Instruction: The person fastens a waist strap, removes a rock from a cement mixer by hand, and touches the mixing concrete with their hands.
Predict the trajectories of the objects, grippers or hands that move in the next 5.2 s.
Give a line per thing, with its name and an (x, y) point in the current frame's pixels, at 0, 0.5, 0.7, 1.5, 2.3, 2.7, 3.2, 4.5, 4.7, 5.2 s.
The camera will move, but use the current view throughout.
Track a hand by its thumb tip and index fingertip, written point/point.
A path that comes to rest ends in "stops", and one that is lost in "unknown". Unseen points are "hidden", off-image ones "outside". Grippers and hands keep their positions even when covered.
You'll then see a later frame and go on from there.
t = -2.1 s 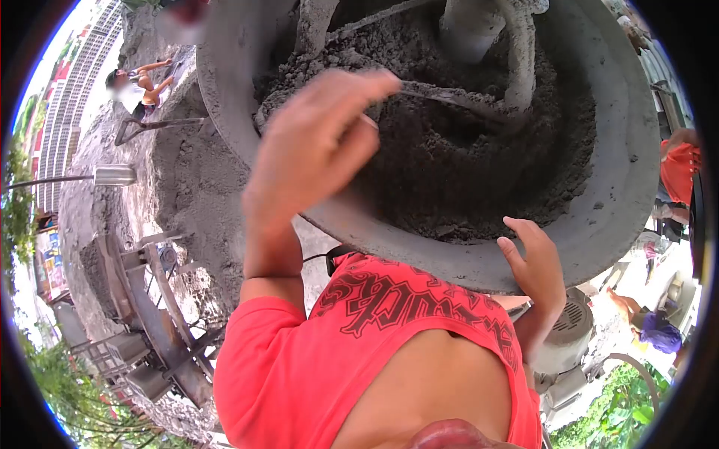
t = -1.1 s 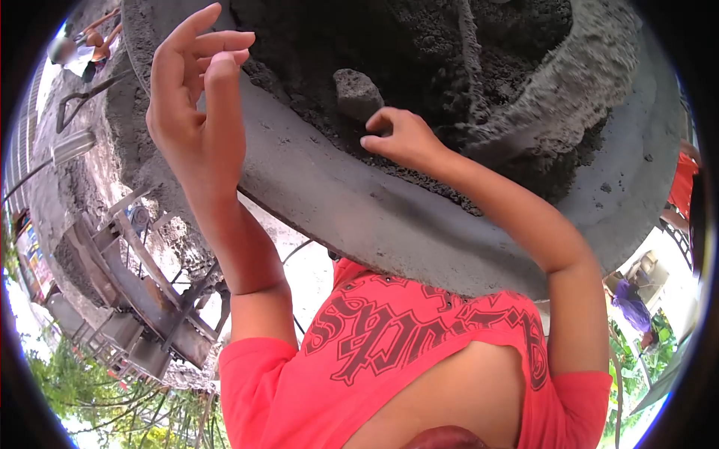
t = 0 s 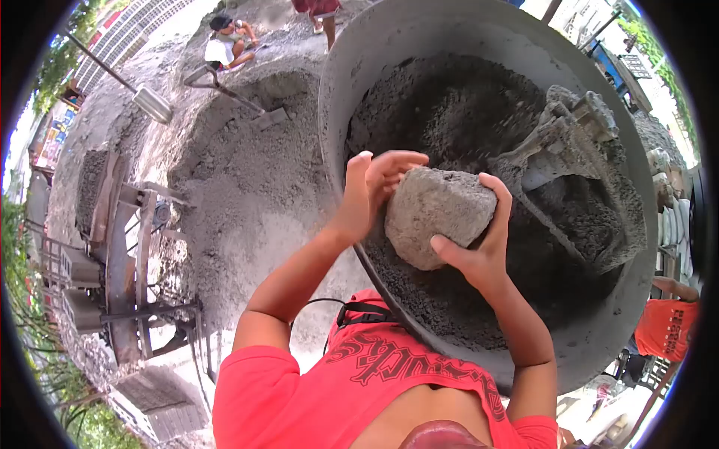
large grey rock: (438, 216) (479, 314) (472, 343) (496, 307) (505, 307) (574, 335) (563, 344) (540, 334) (548, 327) (524, 340)
left hand: (367, 147)/(425, 161) (421, 309)/(475, 218) (425, 353)/(463, 289) (415, 248)/(411, 240) (409, 241)/(405, 239) (402, 241)/(400, 245) (403, 242)/(399, 246) (401, 239)/(399, 245) (408, 230)/(403, 234) (446, 257)/(456, 241)
right hand: (438, 237)/(482, 174) (463, 336)/(547, 279) (461, 365)/(537, 313) (512, 316)/(535, 278) (522, 325)/(554, 284) (584, 373)/(596, 340) (577, 368)/(594, 354) (559, 349)/(585, 335) (545, 341)/(587, 333) (496, 349)/(549, 332)

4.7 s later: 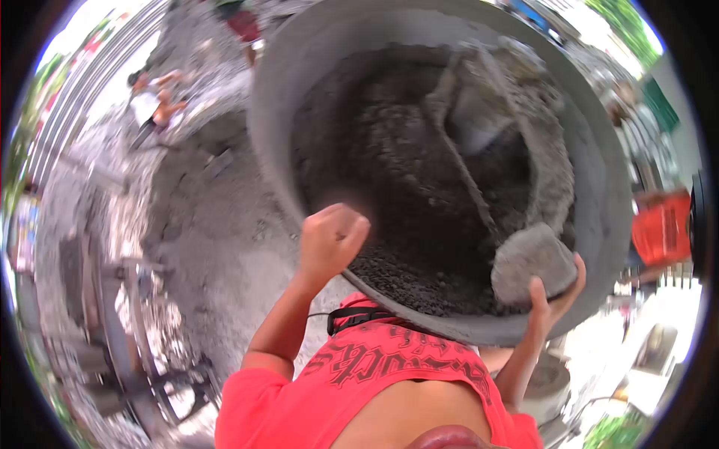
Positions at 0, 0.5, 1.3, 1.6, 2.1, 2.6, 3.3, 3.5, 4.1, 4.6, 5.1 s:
large grey rock: (532, 265) (511, 285) (551, 299) (551, 307) (559, 307) (560, 311) hidden hidden hidden hidden hidden
left hand: (360, 219)/(357, 224) (408, 234)/(413, 217) (381, 220)/(372, 215) (377, 220)/(370, 215) (380, 213)/(373, 205) (378, 210)/(374, 210) (417, 235)/(410, 219) (433, 288)/(437, 262) (392, 234)/(392, 227) (387, 243)/(388, 227) (381, 235)/(382, 230)
right hand: (533, 279)/(575, 257) (488, 303)/(533, 268) (539, 301)/(586, 299) (540, 309)/(585, 312) (559, 311)/(592, 316) (554, 314)/(590, 315) unknown

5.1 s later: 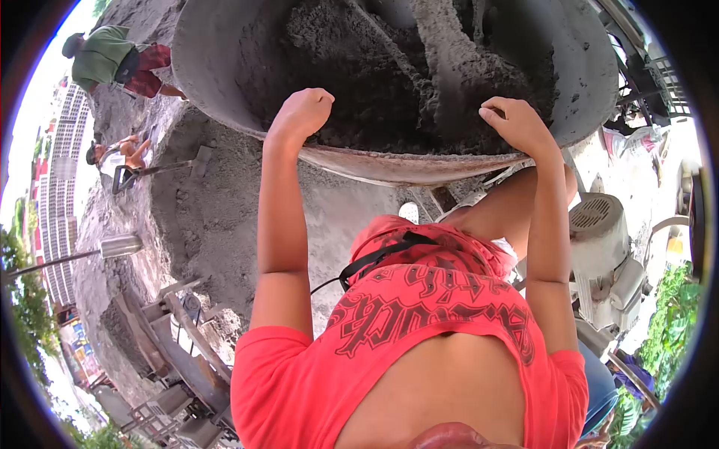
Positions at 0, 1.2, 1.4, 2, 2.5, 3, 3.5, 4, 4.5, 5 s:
left hand: (324, 104)/(329, 103) (331, 102)/(336, 93) (332, 101)/(339, 91) (331, 103)/(335, 91) (328, 102)/(336, 91) (329, 101)/(336, 92) (331, 100)/(337, 90) (331, 100)/(337, 91) (329, 104)/(337, 96) (338, 109)/(342, 109)

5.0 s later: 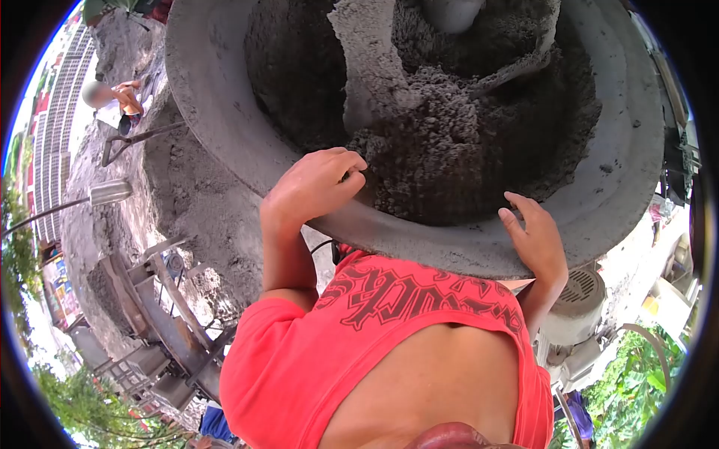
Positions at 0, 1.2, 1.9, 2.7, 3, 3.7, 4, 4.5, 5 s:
small dark stones: hidden hidden hidden hidden (450, 174) (455, 182) (458, 186) (464, 195) (496, 185)
left hand: (354, 171)/(359, 164) (354, 173)/(362, 157) (348, 168)/(370, 148) (399, 131)/(396, 130) (383, 129)/(382, 129) (381, 167)/(371, 159) (390, 168)/(379, 173) (420, 199)/(412, 217) (498, 195)/(498, 196)
right hand: (506, 211)/(510, 197) (508, 212)/(513, 197) (518, 212)/(515, 194) (473, 152)/(474, 145) (458, 174)/(457, 175) (419, 186)/(427, 189) (414, 189)/(412, 191) (466, 205)/(458, 192) (500, 177)/(473, 173)

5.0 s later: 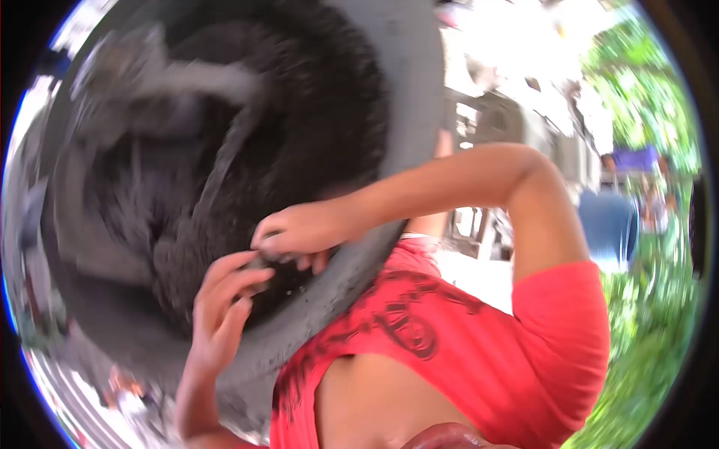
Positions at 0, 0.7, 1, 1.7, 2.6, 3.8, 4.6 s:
left hand: (246, 299)/(264, 279) (169, 317)/(170, 274) (132, 306)/(132, 271) (212, 289)/(211, 266) (213, 282)/(212, 269) (224, 289)/(224, 273) (236, 293)/(237, 279)
right hand: (264, 251)/(265, 256) (680, 219)/(674, 196) (623, 187)/(618, 168) (277, 203)/(275, 192) (308, 218)/(309, 215) (298, 152)/(296, 135) (306, 176)/(304, 162)

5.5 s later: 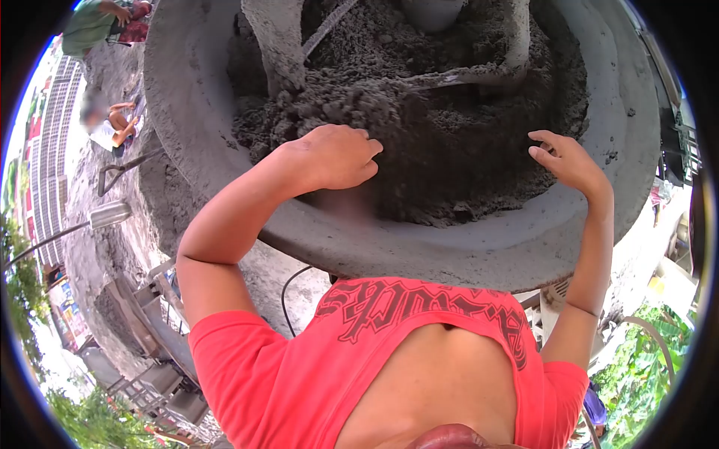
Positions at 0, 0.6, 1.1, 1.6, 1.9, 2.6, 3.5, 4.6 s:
left hand: (363, 164)/(370, 148) (356, 214)/(374, 191) (348, 203)/(360, 182) (355, 198)/(374, 174) (359, 189)/(374, 170) (359, 183)/(371, 170) (360, 174)/(371, 163) (360, 176)/(374, 163)

